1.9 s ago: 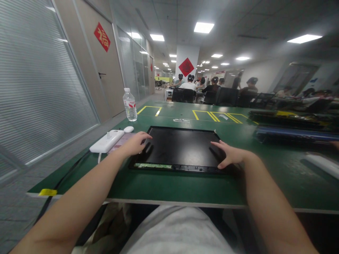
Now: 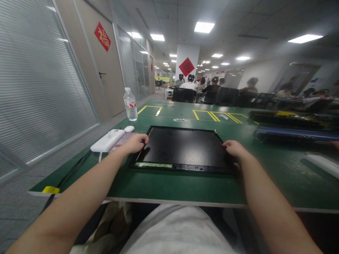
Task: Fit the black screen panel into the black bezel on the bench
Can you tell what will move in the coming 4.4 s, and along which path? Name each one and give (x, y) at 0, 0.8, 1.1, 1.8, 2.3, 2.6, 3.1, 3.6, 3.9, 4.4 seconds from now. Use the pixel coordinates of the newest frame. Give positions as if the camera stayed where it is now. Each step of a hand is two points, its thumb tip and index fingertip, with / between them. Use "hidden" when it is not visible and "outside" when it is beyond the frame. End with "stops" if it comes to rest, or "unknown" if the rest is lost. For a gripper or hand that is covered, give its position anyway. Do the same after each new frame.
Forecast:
left hand: (141, 146)/(146, 145) (142, 145)/(149, 145) (144, 144)/(151, 144) (150, 145)/(153, 144) (154, 160)/(157, 148) (151, 162)/(157, 147) (151, 161)/(158, 148) (152, 160)/(158, 148) (154, 153)/(155, 139) (145, 143)/(151, 139)

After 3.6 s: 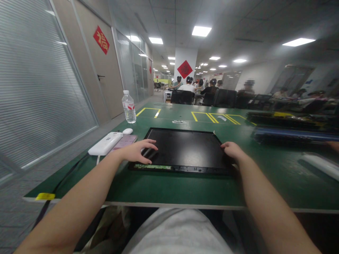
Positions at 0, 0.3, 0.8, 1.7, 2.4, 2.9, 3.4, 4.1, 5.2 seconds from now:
black screen panel: (184, 147) (184, 147) (184, 147) (184, 144) (184, 143) (184, 145) (183, 144) (181, 138) (201, 131)
left hand: (151, 163)/(157, 151) (153, 155)/(154, 142) (144, 146)/(149, 141) (146, 143)/(148, 133) (150, 137)/(148, 132) (150, 140)/(151, 137) (153, 143)/(150, 139) (151, 135)/(149, 128) (151, 135)/(150, 134)
right hand: (225, 152)/(219, 148) (225, 152)/(219, 148) (225, 152)/(219, 148) (226, 152)/(221, 148) (226, 151)/(221, 148) (225, 152)/(220, 149) (225, 152)/(220, 149) (223, 147)/(220, 145) (240, 133)/(242, 132)

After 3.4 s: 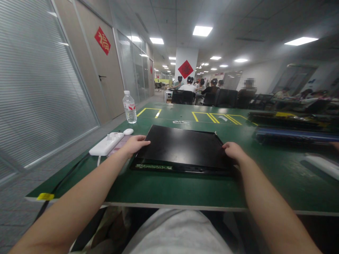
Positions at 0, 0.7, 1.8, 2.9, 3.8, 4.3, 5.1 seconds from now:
black screen panel: (184, 145) (182, 138) (201, 132) hidden (242, 138) stops
left hand: (154, 143)/(151, 140) (151, 135)/(149, 128) (151, 135)/(150, 134) (156, 152)/(156, 148) stops
right hand: (226, 152)/(221, 149) (224, 147)/(221, 146) (241, 133)/(244, 133) unknown

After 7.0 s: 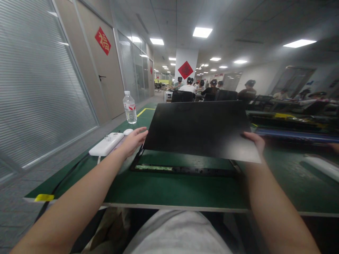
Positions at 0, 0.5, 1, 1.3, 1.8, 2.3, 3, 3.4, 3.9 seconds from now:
black screen panel: (199, 129) (187, 124) (188, 133) (188, 135) (187, 139) (187, 139) (186, 141) stops
left hand: (149, 133)/(148, 129) (146, 134)/(141, 126) (153, 140)/(149, 132) (153, 141)/(148, 135) (155, 144)/(149, 137) (156, 144)/(150, 135) (155, 146)/(150, 136) stops
right hand: (242, 134)/(238, 128) (223, 139)/(225, 131) (224, 143)/(224, 137) (223, 143)/(223, 139) (222, 143)/(221, 141) (222, 141)/(221, 142) (220, 145)/(220, 141) stops

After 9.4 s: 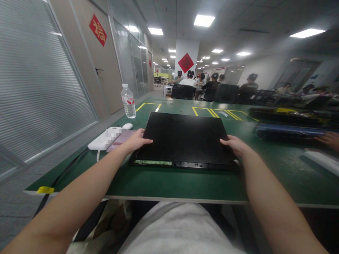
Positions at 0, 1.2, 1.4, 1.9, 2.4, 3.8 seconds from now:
left hand: (154, 143)/(149, 133) (155, 143)/(149, 133) (155, 143)/(150, 133) (154, 143)/(151, 136) (153, 144)/(149, 141) (152, 138)/(147, 132)

